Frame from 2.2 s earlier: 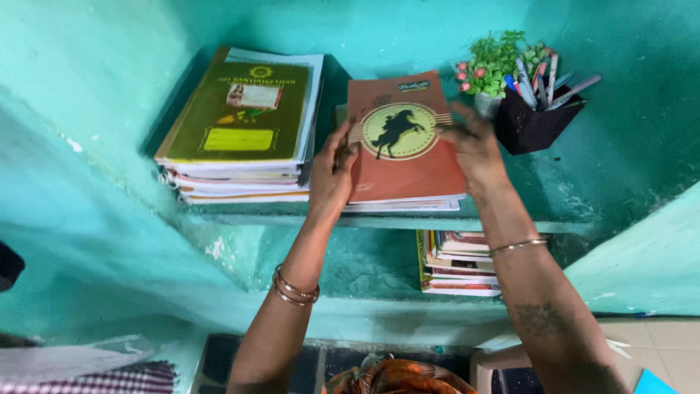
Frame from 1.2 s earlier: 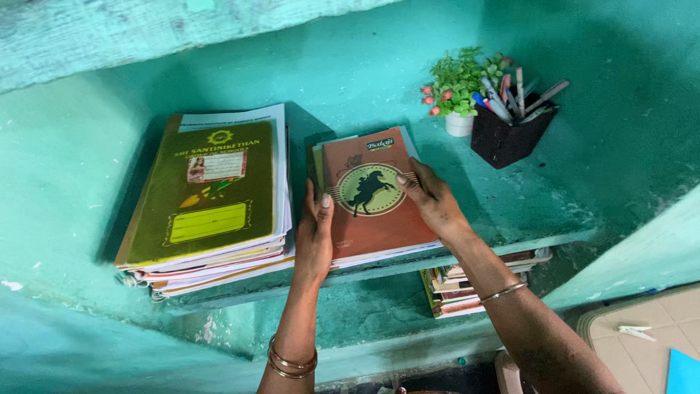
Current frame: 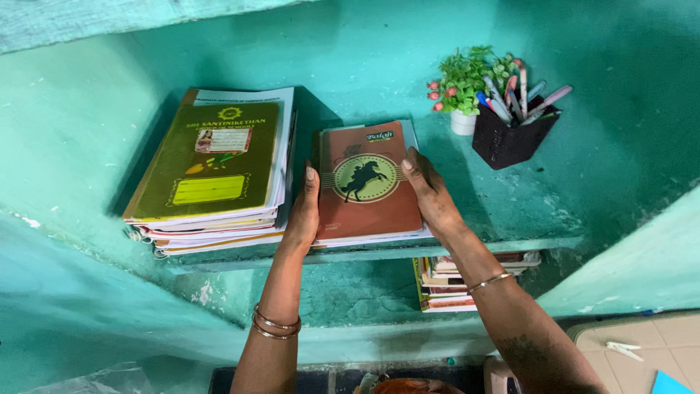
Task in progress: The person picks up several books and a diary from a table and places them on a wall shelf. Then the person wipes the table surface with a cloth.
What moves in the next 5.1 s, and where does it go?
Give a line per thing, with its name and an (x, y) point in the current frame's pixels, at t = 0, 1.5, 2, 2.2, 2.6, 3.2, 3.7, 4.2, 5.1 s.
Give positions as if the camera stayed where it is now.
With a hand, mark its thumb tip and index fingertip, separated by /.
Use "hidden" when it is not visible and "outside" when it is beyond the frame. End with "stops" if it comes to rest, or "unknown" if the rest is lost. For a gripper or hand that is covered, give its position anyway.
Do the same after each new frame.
left hand: (310, 173)/(308, 161) (308, 270)/(275, 244) outside outside outside outside outside outside outside
right hand: (407, 162)/(413, 151) (406, 146)/(407, 141) (427, 348)/(422, 344) outside outside outside outside outside outside

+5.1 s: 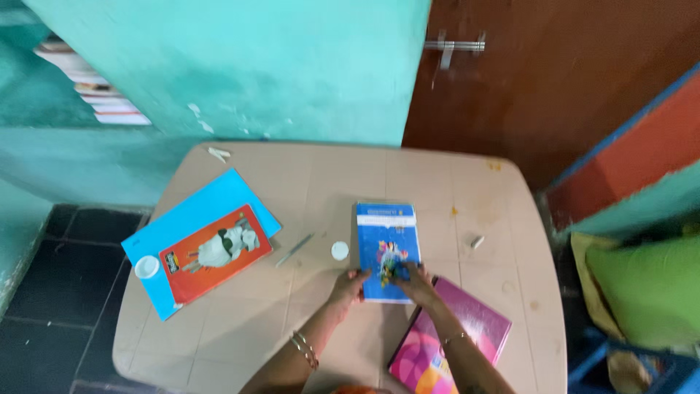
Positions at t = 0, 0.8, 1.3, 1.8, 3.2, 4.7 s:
blue notebook with fish picture: (388, 251) (377, 256) (379, 251) (352, 241) outside outside
left hand: (373, 266)/(373, 271) (359, 285)/(351, 278) (371, 281)/(359, 269) (324, 289)/(324, 273) outside outside
right hand: (388, 281)/(400, 262) (384, 284)/(390, 273) (386, 283)/(388, 276) (386, 249)/(381, 242) outside outside

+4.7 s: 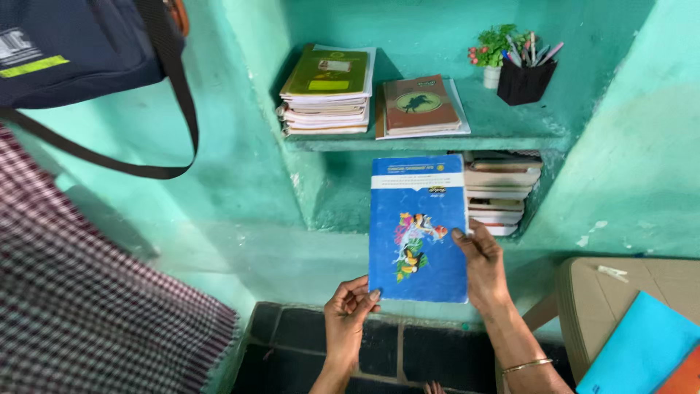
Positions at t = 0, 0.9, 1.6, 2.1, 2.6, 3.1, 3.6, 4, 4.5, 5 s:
blue notebook with fish picture: (419, 228) (424, 112) (420, 107) (421, 109) (422, 108) (423, 107) (429, 108) stops
left hand: (375, 292)/(370, 280) (400, 143)/(392, 139) (386, 116)/(381, 117) (382, 95)/(383, 108) (393, 98)/(390, 112) (402, 97)/(391, 99) (384, 154)/(380, 146) (431, 228)/(442, 222) outside/(682, 378) outside
right hand: (454, 232)/(453, 221) (444, 115)/(445, 105) (474, 94)/(459, 105) (467, 95)/(463, 107) (452, 94)/(447, 105) (443, 101)/(449, 108) (464, 156)/(469, 149) (509, 239)/(509, 237) outside unknown

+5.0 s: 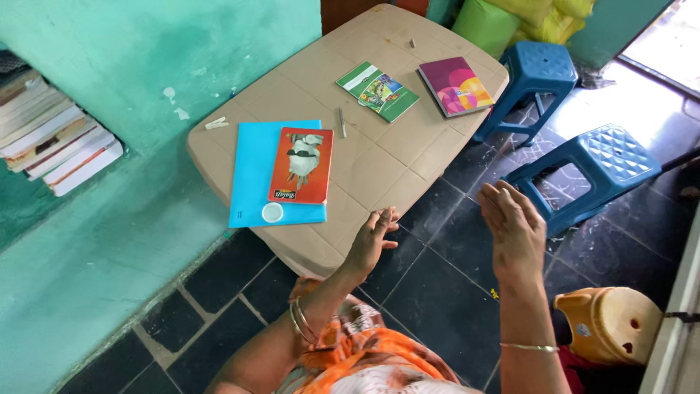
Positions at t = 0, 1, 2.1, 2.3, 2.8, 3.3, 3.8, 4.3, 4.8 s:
green notebook with butterfly picture: (377, 91) (377, 91) (371, 96) (377, 87) (372, 84) (325, 206) outside outside outside
left hand: (383, 212)/(393, 210) (381, 111)/(377, 122) (381, 109)/(368, 106) (388, 107)/(378, 105) (389, 128)/(378, 126) (353, 268)/(331, 265) outside outside outside
right hand: (508, 195)/(499, 183) (454, 71)/(449, 69) (410, 108)/(404, 113) (406, 87)/(401, 92) (399, 66)/(390, 70) (352, 177)/(340, 184) (229, 343)/(215, 355) outside outside

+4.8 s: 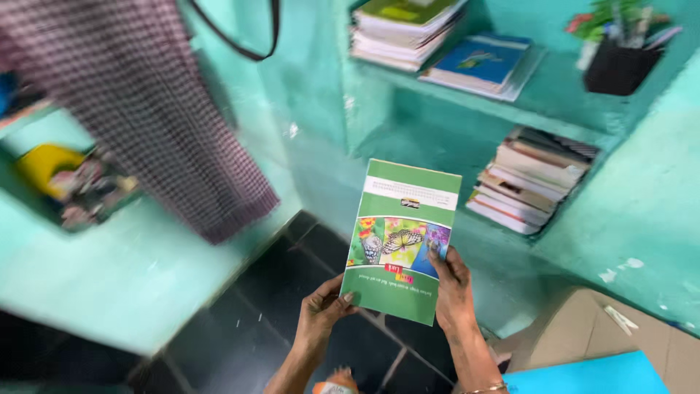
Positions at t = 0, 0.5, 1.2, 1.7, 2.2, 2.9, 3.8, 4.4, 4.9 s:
green notebook with butterfly picture: (402, 241) (407, 160) (512, 57) (506, 73) (503, 75) (494, 76) stops
left hand: (350, 294)/(352, 278) (354, 201)/(353, 193) (464, 81)/(459, 78) (463, 90)/(456, 90) (453, 97)/(446, 94) (458, 205)/(464, 206) outside outside outside
right hand: (432, 257)/(427, 250) (436, 173)/(433, 173) (529, 61)/(543, 49) (514, 87)/(541, 61) (526, 86)/(538, 86) (537, 213)/(559, 216) outside outside outside

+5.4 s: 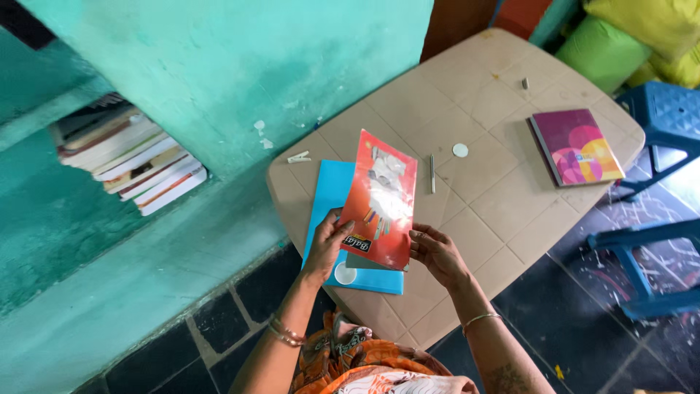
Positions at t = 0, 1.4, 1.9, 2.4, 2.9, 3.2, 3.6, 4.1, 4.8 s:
red-orange notebook with statue in sunglasses: (378, 200) (290, 335) outside outside outside outside outside outside outside
left hand: (353, 222)/(355, 212) outside/(277, 371) outside outside outside outside outside outside outside
right hand: (416, 231)/(406, 224) (335, 332)/(314, 308) (135, 351)/(121, 334) (20, 346)/(4, 325) outside outside outside outside outside

